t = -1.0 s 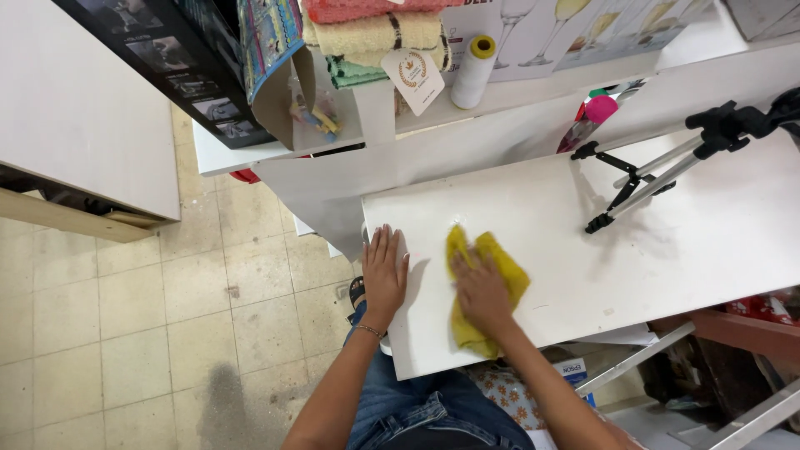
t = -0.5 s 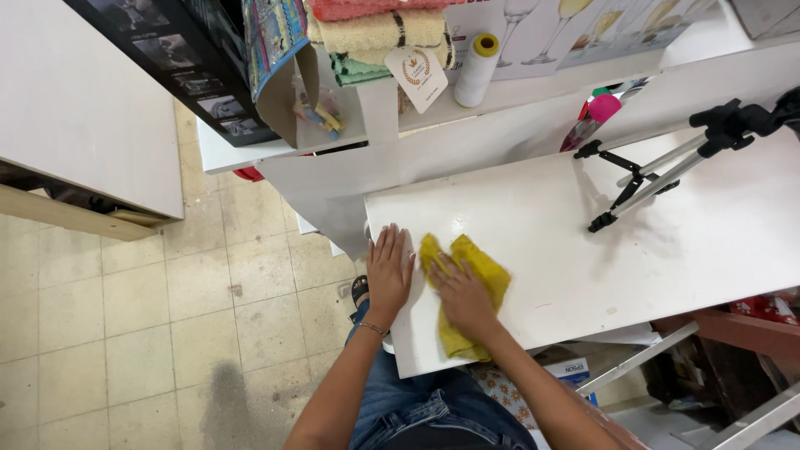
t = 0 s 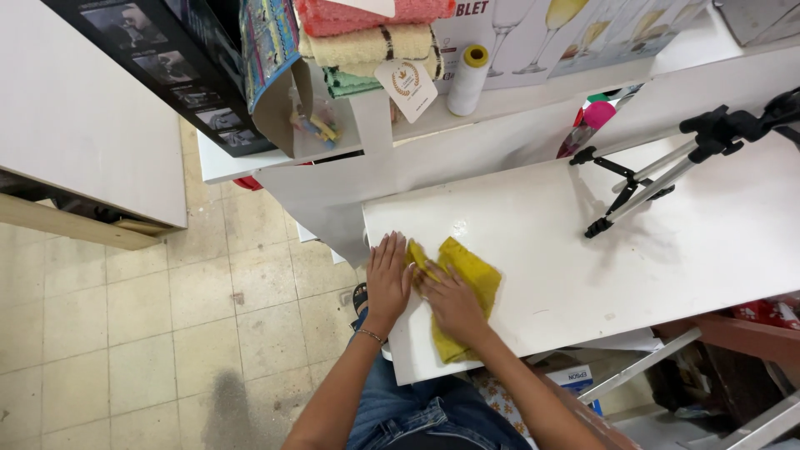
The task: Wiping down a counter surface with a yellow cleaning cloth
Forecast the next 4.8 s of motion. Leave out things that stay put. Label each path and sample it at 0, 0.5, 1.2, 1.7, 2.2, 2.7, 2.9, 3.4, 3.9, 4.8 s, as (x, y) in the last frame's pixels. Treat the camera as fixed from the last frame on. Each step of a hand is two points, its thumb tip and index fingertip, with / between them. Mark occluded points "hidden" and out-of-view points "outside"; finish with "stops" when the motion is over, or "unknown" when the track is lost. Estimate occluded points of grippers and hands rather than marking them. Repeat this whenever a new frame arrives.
yellow cleaning cloth: (459, 295) (468, 295) (474, 295) (457, 302) (452, 279) (474, 265) (456, 300) (451, 283) (456, 277) (483, 280)
right hand: (423, 300)/(414, 286) (427, 296)/(422, 283) (439, 292)/(430, 276) (414, 303)/(410, 296) (413, 280)/(406, 269) (440, 260)/(429, 238) (428, 301)/(411, 288) (420, 284)/(408, 271) (423, 279)/(407, 252) (456, 270)/(440, 256)

